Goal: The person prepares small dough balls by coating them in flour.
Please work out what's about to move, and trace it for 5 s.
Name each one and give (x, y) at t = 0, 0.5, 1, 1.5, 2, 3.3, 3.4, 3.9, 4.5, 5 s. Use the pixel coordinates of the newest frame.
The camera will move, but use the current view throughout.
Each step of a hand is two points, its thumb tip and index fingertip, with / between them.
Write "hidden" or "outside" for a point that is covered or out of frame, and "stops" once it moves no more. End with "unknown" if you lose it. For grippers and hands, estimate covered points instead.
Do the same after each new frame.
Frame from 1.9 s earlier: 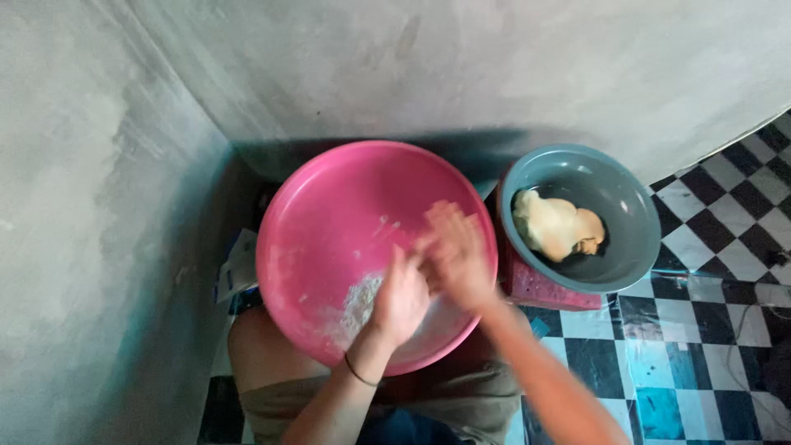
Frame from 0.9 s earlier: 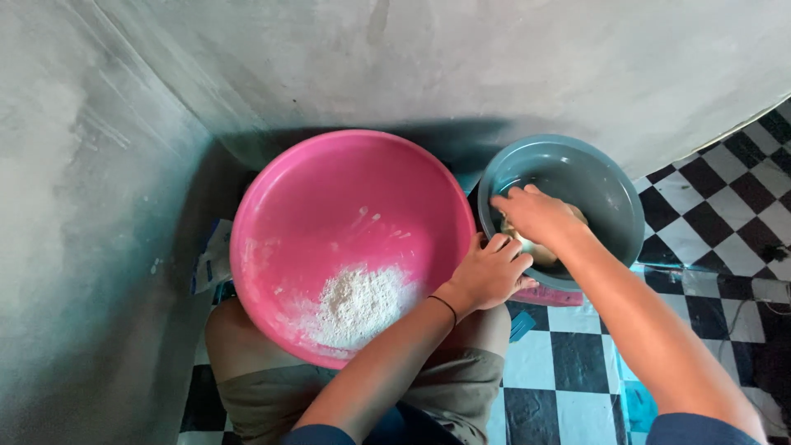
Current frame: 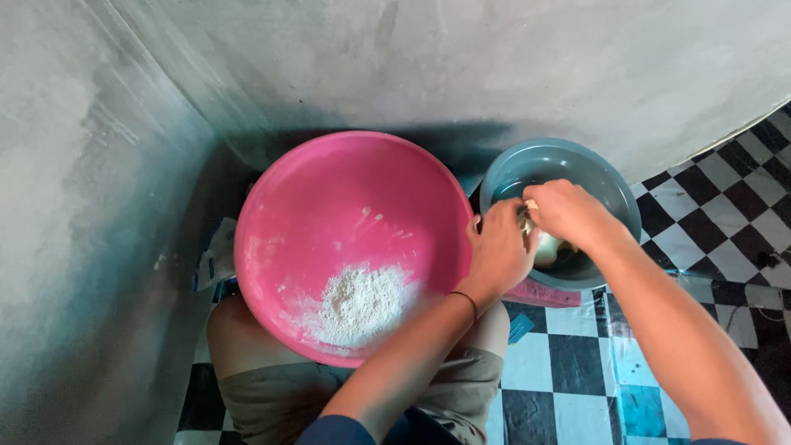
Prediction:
small piece of dough: (530, 206) (570, 166) hidden hidden hidden (347, 282) (345, 283) (354, 286) (356, 297) (360, 319)
left hand: (538, 231)/(522, 207) (526, 240)/(526, 216) (367, 226)/(380, 233) (288, 256)/(334, 229) (288, 264)/(342, 234) (348, 281)/(352, 266) (348, 282)/(353, 269) (345, 293)/(348, 281) (339, 308)/(342, 290) (341, 338)/(346, 316)
right hand: (535, 214)/(530, 210) (573, 161)/(571, 133) (397, 262)/(391, 235) (272, 332)/(280, 270) (327, 310)/(322, 270) (357, 295)/(358, 268) (358, 295)/(356, 270) (370, 289)/(368, 274) (368, 300)/(365, 284) (371, 321)/(369, 304)

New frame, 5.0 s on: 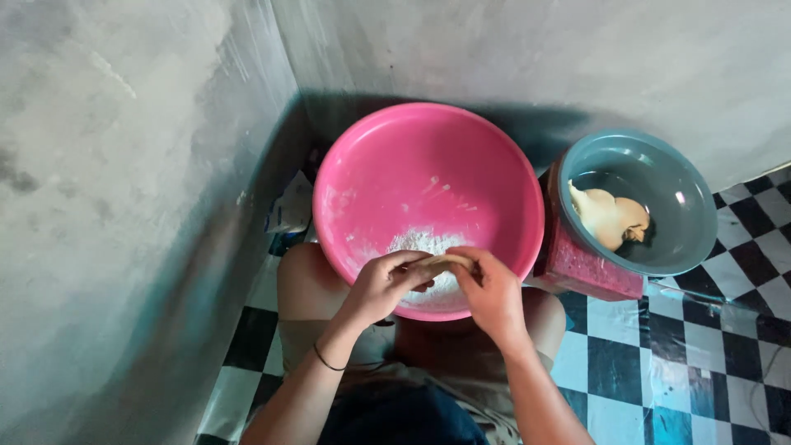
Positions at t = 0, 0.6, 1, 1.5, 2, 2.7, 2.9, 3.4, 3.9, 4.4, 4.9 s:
small piece of dough: (445, 261) (414, 287) (407, 290) (399, 258) (392, 234) (452, 231) (462, 221) (432, 224) (413, 218) (427, 227) (430, 231)
left hand: (431, 271)/(432, 257) (427, 291)/(433, 276) (410, 287)/(414, 268) (400, 262)/(399, 256) (392, 234)/(388, 225) (458, 240)/(449, 225) (462, 227)/(456, 216) (415, 205)/(419, 198) (410, 212)/(411, 209) (425, 224)/(429, 215) (425, 229)/(432, 216)
right hand: (453, 266)/(453, 250) (428, 325)/(419, 311) (410, 311)/(421, 282) (401, 268)/(404, 247) (394, 246)/(399, 223) (463, 244)/(457, 218) (474, 232)/(468, 213) (453, 253)/(449, 236) (415, 235)/(424, 214) (423, 243)/(428, 221) (441, 234)/(437, 221)

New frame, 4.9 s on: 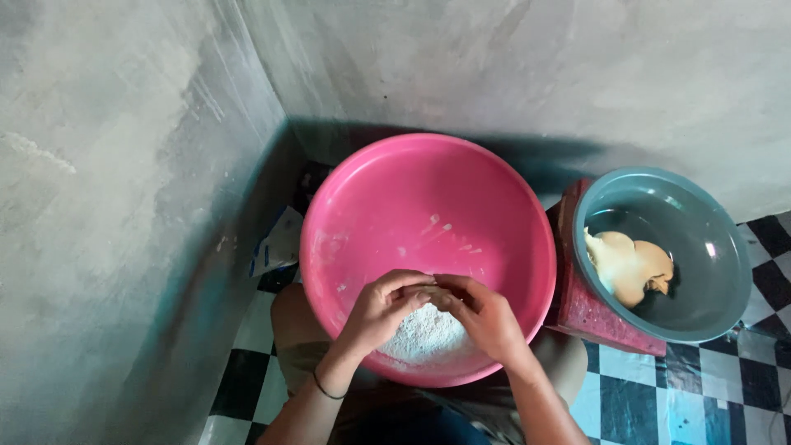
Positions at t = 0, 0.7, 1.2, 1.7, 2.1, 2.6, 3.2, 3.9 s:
small piece of dough: (430, 293) (429, 294) (430, 281) (404, 289) (396, 286) (419, 283) (419, 289) (423, 281)
left hand: (425, 293)/(433, 276) (410, 292)/(414, 275) (422, 277)/(432, 266) (403, 290)/(399, 270) (392, 288)/(390, 261) (424, 287)/(418, 280) (419, 285)/(426, 274) (405, 273)/(408, 261)
right hand: (443, 296)/(439, 277) (452, 309)/(446, 294) (451, 283)/(451, 271) (437, 248)/(448, 224) (399, 284)/(395, 267) (424, 301)/(428, 275) (431, 300)/(429, 275) (439, 295)/(437, 282)

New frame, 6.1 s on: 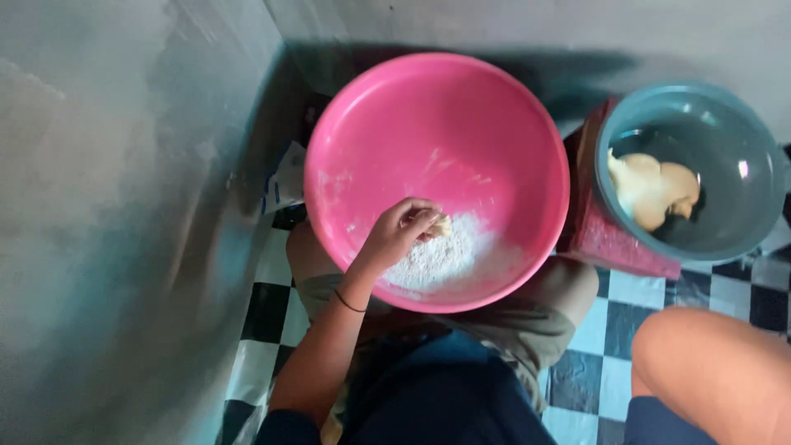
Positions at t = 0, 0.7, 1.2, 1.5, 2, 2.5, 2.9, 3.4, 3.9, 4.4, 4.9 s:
small piece of dough: (439, 225) (439, 231) (439, 231) (421, 216) (425, 221) (431, 217) (444, 197) (431, 209) stops
left hand: (433, 214)/(436, 206) (434, 232)/(438, 216) (438, 229)/(442, 212) (425, 219)/(423, 199) (428, 212)/(431, 205) (416, 205)/(417, 194) (408, 203)/(416, 194) (439, 207)/(436, 188) (425, 201)/(429, 197) (427, 211)/(426, 197) (408, 211)/(415, 199)
right hand: (505, 56)/(505, 14) (587, 113)/(596, 62) unknown

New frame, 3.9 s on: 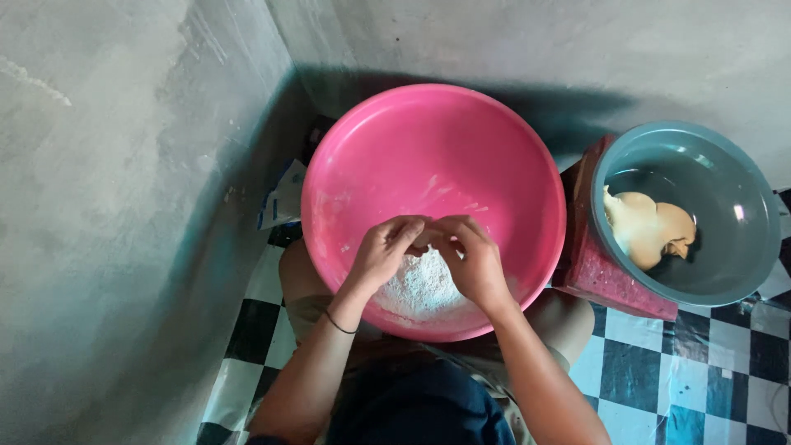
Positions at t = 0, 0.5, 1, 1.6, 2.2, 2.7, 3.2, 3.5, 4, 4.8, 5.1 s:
left hand: (421, 224)/(425, 220) (422, 235)/(423, 220) (404, 233)/(412, 222) (420, 222)/(421, 215) (429, 235)/(427, 226) (419, 234)/(421, 232) (408, 231)/(411, 223) (392, 219)/(397, 214) (429, 233)/(431, 219) (432, 242)/(432, 224) (430, 238)/(429, 225)
right hand: (434, 237)/(430, 220) (430, 240)/(436, 222) (442, 245)/(443, 229) (420, 246)/(436, 210) (425, 251)/(430, 229) (434, 249)/(438, 232) (446, 248)/(448, 235) (464, 255)/(461, 238) (432, 248)/(444, 218) (437, 247)/(442, 228) (438, 244)/(441, 223)

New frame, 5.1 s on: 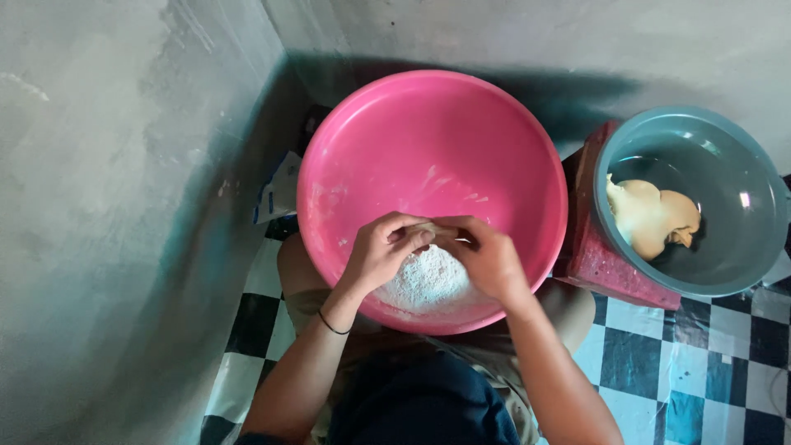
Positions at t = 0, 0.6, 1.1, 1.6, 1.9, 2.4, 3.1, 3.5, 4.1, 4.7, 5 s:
left hand: (430, 234)/(429, 220) (407, 227)/(412, 217) (430, 225)/(429, 210) (432, 227)/(432, 216) (426, 233)/(428, 220) (394, 227)/(400, 215) (426, 229)/(431, 216) (432, 232)/(432, 217) (419, 238)/(421, 224) (414, 218)/(422, 213) (429, 233)/(431, 215)
right hand: (438, 239)/(441, 218) (476, 226)/(477, 211) (426, 247)/(435, 218) (430, 244)/(432, 219) (445, 234)/(447, 220) (461, 250)/(455, 235) (427, 245)/(435, 222) (438, 242)/(442, 222) (453, 241)/(443, 224) (432, 241)/(437, 219) (429, 245)/(434, 217)

